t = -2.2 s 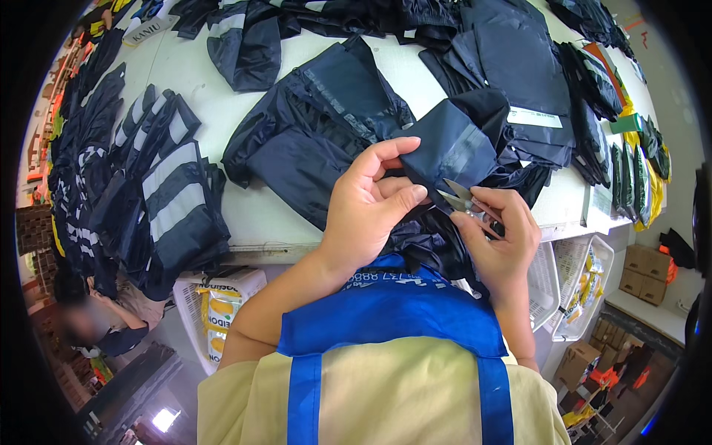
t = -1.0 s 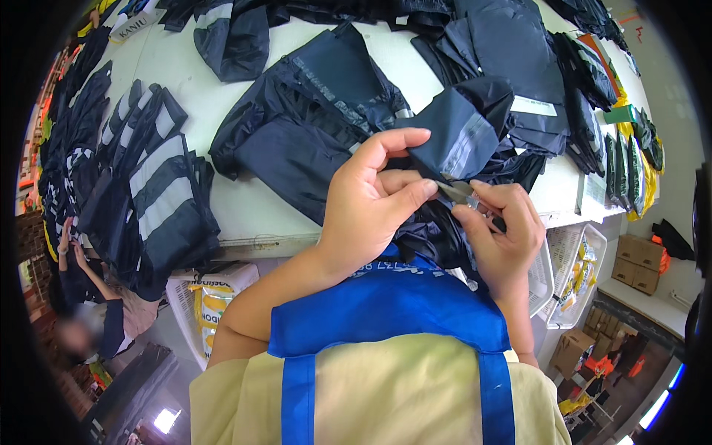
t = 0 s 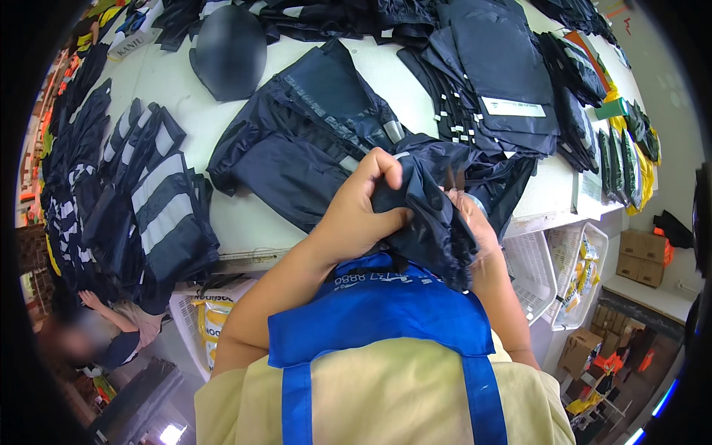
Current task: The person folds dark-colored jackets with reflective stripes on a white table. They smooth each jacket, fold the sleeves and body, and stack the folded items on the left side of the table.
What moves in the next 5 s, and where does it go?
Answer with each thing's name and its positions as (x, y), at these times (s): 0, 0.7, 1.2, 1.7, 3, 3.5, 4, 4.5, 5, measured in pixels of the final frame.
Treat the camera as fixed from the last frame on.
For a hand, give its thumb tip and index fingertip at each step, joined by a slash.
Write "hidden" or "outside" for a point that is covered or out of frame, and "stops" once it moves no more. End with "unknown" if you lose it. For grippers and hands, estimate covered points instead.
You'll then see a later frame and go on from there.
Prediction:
navy jacket with reflective stripes: (373, 150) (366, 157) (359, 164) (356, 160) (354, 162) (341, 166) (341, 167) (345, 162) (375, 158)
metal thread snips on a dark strap: (454, 184) (495, 174) (487, 147) (517, 191) (453, 185) (446, 195) (423, 218) (483, 188) (456, 188)
left hand: (411, 211)/(399, 187) (362, 184)/(371, 171) (381, 215)/(400, 203) (378, 191)/(398, 189) (378, 214)/(397, 210) (365, 215)/(427, 178) (368, 209)/(432, 174) (373, 210)/(432, 179) (389, 210)/(413, 194)
right hand: (447, 214)/(428, 197) (442, 188)/(459, 184) (458, 160)/(462, 159) (470, 189)/(476, 180) (428, 202)/(425, 193) (426, 215)/(436, 178) (424, 230)/(432, 198) (468, 208)/(470, 163) (438, 193)/(441, 174)

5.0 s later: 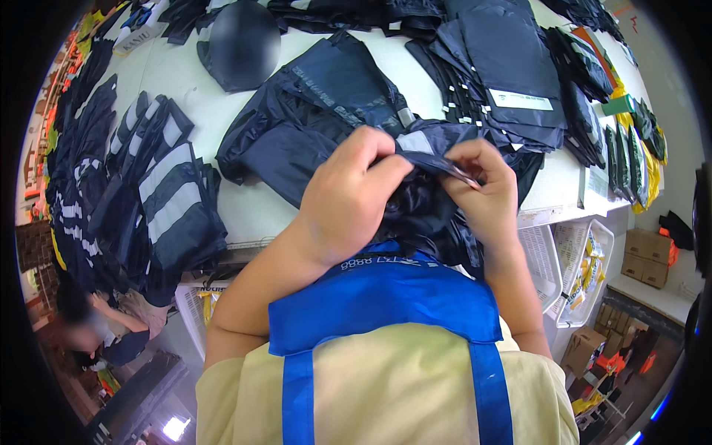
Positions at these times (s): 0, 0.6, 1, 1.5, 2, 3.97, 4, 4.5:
navy jacket with reflective stripes: (384, 145) (404, 154) (406, 156) (386, 137) (388, 119) (342, 119) stops
metal thread snips on a dark strap: (464, 175) (455, 144) (451, 132) (448, 121) (523, 101) (369, 175) (367, 171) (355, 177)
left hand: (397, 195)/(422, 179) (168, 18)/outside (362, 37)/(333, 25) (346, 107)/(322, 94) (315, 106)/(292, 76) (291, 171)/(297, 187) (294, 171)/(297, 188) (309, 171)/(308, 194)
right hand: (446, 180)/(449, 161) (498, 162)/(501, 145) (549, 169)/(551, 162) (445, 121)/(452, 117) (510, 103)/(510, 109) (357, 198)/(353, 166) (357, 196)/(353, 162) (350, 191)/(352, 166)

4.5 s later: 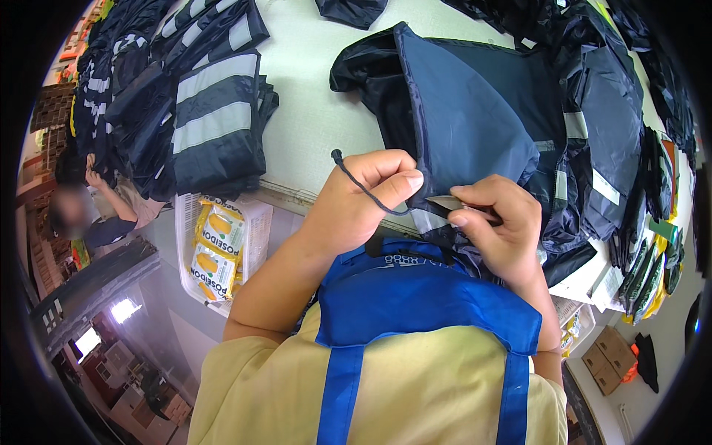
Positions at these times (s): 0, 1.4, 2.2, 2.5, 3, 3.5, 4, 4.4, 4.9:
navy jacket with reflective stripes: (484, 145) (491, 135) (475, 134) (468, 136) (476, 146) (476, 146) (487, 140) (495, 154) (484, 172)
metal thread snips on a dark strap: (462, 208) (469, 140) (481, 191) (471, 254) (459, 260) (535, 118) (517, 164) (479, 237) (518, 122)
left hand: (419, 177)/(403, 199) (448, 147)/(426, 94) (443, 215)/(465, 195) (348, 128)/(340, 110) (373, 46)/(366, 36) (333, 38)/(340, 44) (507, 141)/(522, 112) (501, 118)/(490, 86) (470, 190)/(487, 135)
right hand: (450, 220)/(463, 194) (455, 148)/(472, 132) (472, 199)/(478, 180) (470, 246)/(471, 239) (464, 263)/(463, 256) (533, 116)/(548, 114) (547, 139)/(553, 137) (486, 231)/(489, 214) (507, 163)/(490, 119)

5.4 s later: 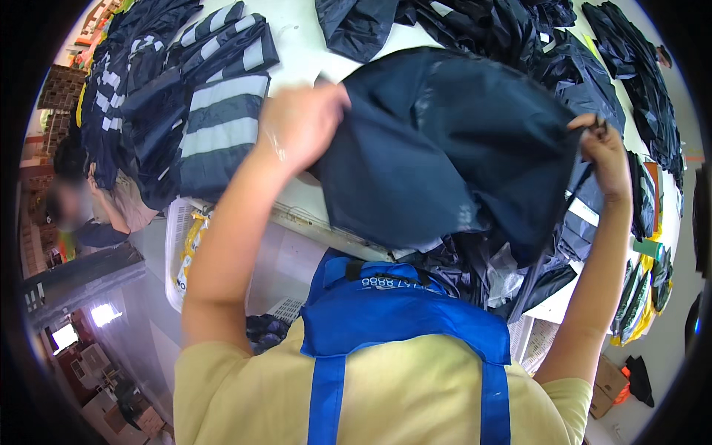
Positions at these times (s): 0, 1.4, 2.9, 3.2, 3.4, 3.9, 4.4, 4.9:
navy jacket with reflective stripes: (456, 167) (431, 183) (461, 193) (471, 198) (488, 211) (436, 178) (434, 166) (425, 166)
metal thread snips on a dark strap: (599, 127) (422, 193) (513, 201) (516, 200) (590, 188) (607, 200) stops
left hand: (330, 109)/(342, 95) (368, 181)/(364, 176) (460, 229)/(469, 224) (462, 236)/(471, 209) (395, 137)/(385, 128) outside outside outside
right hand: (582, 132)/(571, 123) (410, 206)/(410, 198) (488, 214)/(513, 199) (499, 199)/(511, 192) (589, 183)/(586, 181) (552, 257)/(560, 215) (509, 258)/(536, 254) (495, 199)/(489, 187)

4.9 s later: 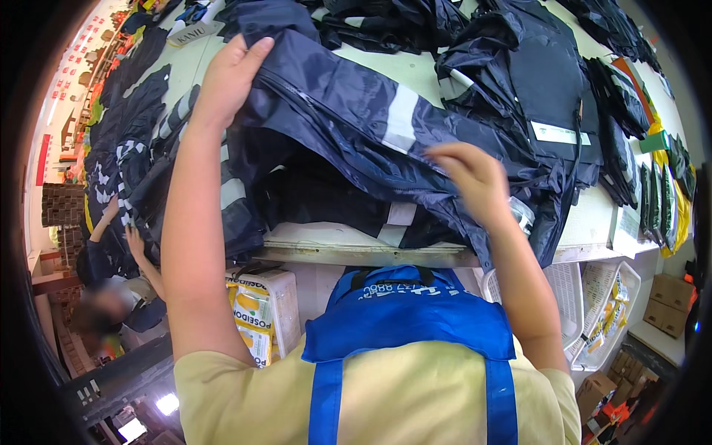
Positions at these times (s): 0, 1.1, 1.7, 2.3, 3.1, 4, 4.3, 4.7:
navy jacket with reflective stripes: (373, 161) (405, 176) (420, 187) (418, 190) (400, 177) (396, 170) (389, 167) (386, 166)
left hand: (267, 42)/(275, 37) (262, 87)/(251, 84) (450, 198)/(453, 194) (441, 198)/(440, 191) (295, 126)/(297, 117) (296, 127)/(306, 119) (302, 119)/(309, 112) (303, 123)/(308, 115)
right hand: (447, 160)/(438, 153) (542, 247)/(547, 247) (508, 240)/(513, 239) (503, 239)/(509, 244) (383, 164)/(385, 157) (393, 164)/(400, 159) (394, 163)/(404, 158) (393, 161)/(408, 154)

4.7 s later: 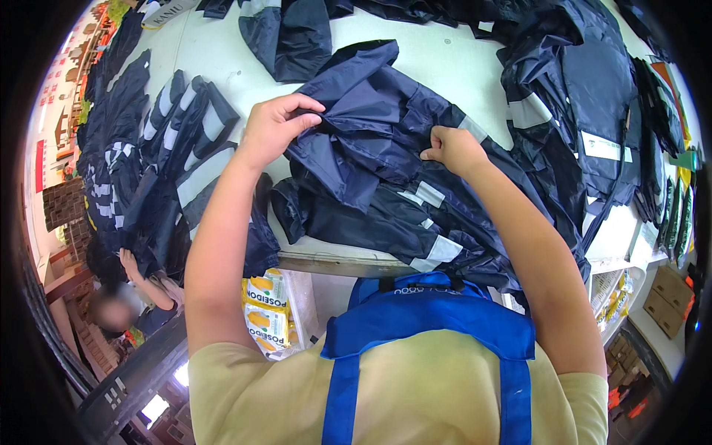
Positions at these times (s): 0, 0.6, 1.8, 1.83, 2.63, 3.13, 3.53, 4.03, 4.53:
navy jacket with reflective stripes: (421, 172) (422, 172) (424, 187) (423, 188) (448, 188) (481, 138) (465, 129) (460, 148) (468, 166)
left hand: (316, 122)/(322, 110) (325, 166)/(318, 128) (349, 193)/(350, 170) (350, 197)/(354, 176) (291, 215)/(287, 193) outside (262, 245)/(288, 195) (321, 174)/(319, 162) (116, 209)/(133, 187)
right hand: (425, 158)/(443, 151) (394, 172)/(403, 143) (379, 202)/(381, 194) (380, 201)/(385, 194) (541, 116)/(553, 112) unknown

